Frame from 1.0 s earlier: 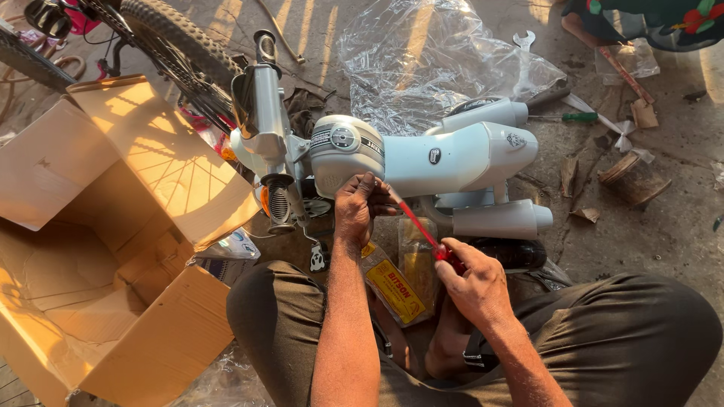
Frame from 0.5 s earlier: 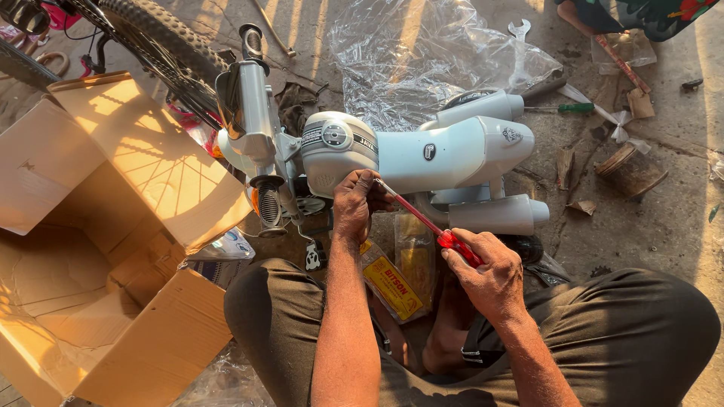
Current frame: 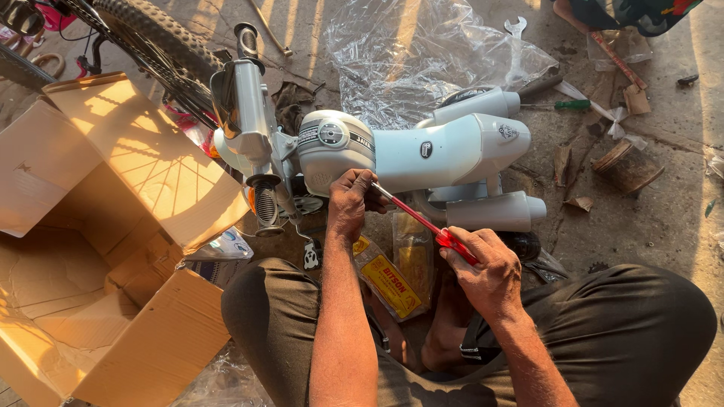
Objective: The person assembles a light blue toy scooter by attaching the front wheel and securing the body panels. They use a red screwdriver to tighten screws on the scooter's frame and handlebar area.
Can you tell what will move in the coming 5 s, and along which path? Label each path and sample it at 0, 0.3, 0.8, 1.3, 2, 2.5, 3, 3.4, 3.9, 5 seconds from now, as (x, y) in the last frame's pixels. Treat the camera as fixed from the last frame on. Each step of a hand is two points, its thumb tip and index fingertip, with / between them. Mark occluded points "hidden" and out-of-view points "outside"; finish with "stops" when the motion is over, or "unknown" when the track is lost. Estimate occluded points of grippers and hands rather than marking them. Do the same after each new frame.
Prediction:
red screwdriver: (442, 236) (441, 235) (427, 253) (422, 260) (418, 253) (414, 254) (416, 250) (423, 242) stops
left hand: (367, 171)/(374, 180) (365, 169)/(374, 178) (380, 170)/(388, 180) (411, 192)/(411, 201) (411, 192)/(410, 192) (409, 196)/(408, 190) (409, 192)/(407, 188) (411, 200)/(413, 207) (423, 213)/(415, 215) (429, 213)/(417, 222)
right hand: (443, 251)/(450, 228) (442, 251)/(450, 227) (429, 270)/(422, 271) (420, 274)/(417, 268) (414, 267)/(416, 253) (411, 268)/(417, 250) (411, 266)/(421, 247) (429, 249)/(420, 247) (414, 254)/(423, 248) (415, 253)/(419, 250)

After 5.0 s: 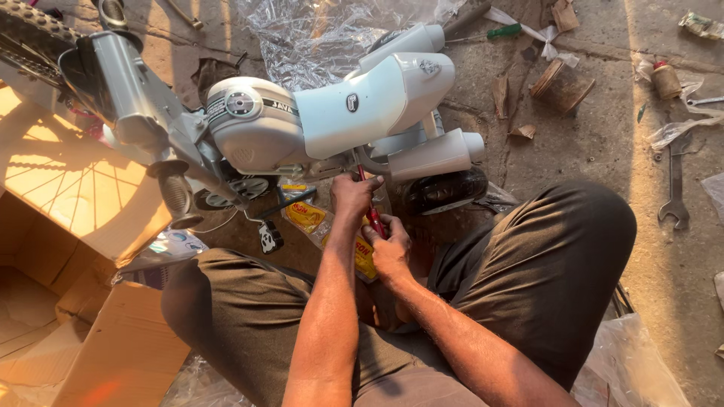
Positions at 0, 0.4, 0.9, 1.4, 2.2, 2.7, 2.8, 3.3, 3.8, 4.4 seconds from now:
red screwdriver: (372, 213) (377, 210) (389, 206) (377, 203) (373, 208) (381, 206) (381, 206) (369, 196) (370, 198) (380, 198)
left hand: (377, 179)/(368, 190) (375, 176)/(373, 184) (366, 150)/(346, 85) (346, 142)/(342, 71) (346, 130)/(342, 72) (352, 127)/(343, 66) (351, 131)/(344, 64) (349, 129)/(338, 59) (349, 124)/(341, 60) (351, 130)/(345, 70)
right hand: (369, 222)/(374, 219) (369, 216)/(379, 213) (379, 213)/(385, 212) (375, 211)/(379, 210) (377, 212)/(372, 212) (384, 210)/(383, 206) (384, 206)/(384, 202) (369, 202)/(374, 191) (377, 201)/(379, 194) (390, 200)/(378, 202)

